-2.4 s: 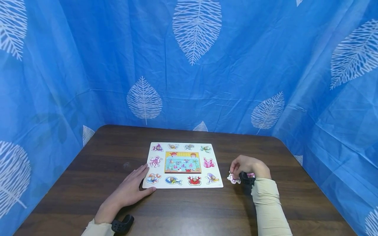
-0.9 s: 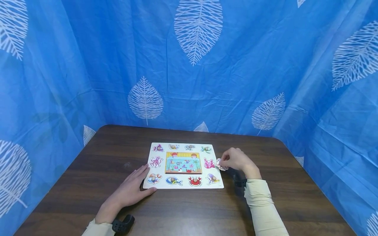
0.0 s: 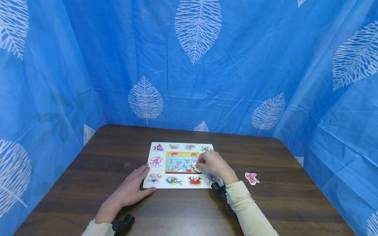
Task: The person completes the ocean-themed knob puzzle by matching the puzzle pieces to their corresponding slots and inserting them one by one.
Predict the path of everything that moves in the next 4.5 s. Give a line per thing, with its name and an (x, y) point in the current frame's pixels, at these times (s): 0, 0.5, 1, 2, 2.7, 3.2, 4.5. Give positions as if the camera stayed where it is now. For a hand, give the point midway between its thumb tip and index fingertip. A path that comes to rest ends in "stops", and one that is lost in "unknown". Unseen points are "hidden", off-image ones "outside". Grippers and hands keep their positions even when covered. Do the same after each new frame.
octopus puzzle piece: (197, 167) (190, 166) (180, 164) (165, 163) (157, 161) stops
right hand: (198, 166) (189, 165) (180, 163) (164, 162) (157, 161) stops

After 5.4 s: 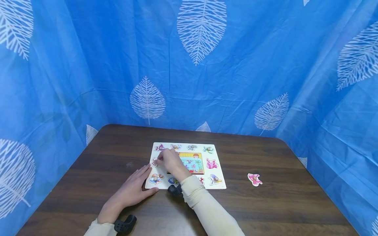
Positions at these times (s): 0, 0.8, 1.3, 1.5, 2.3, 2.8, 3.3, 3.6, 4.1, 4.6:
right hand: (157, 161) (169, 158) (180, 157) (185, 156) (207, 161) (223, 159) (239, 162) (246, 168) (254, 175) (255, 177)

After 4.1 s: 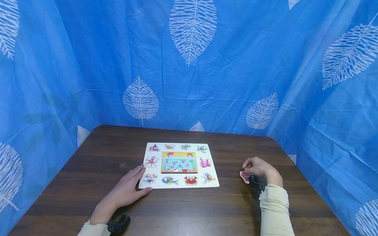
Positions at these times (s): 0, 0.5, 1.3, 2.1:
pink sea creature puzzle piece: (246, 176) (245, 175) (229, 163) (208, 163)
right hand: (246, 172) (247, 174) (230, 164) (210, 164)

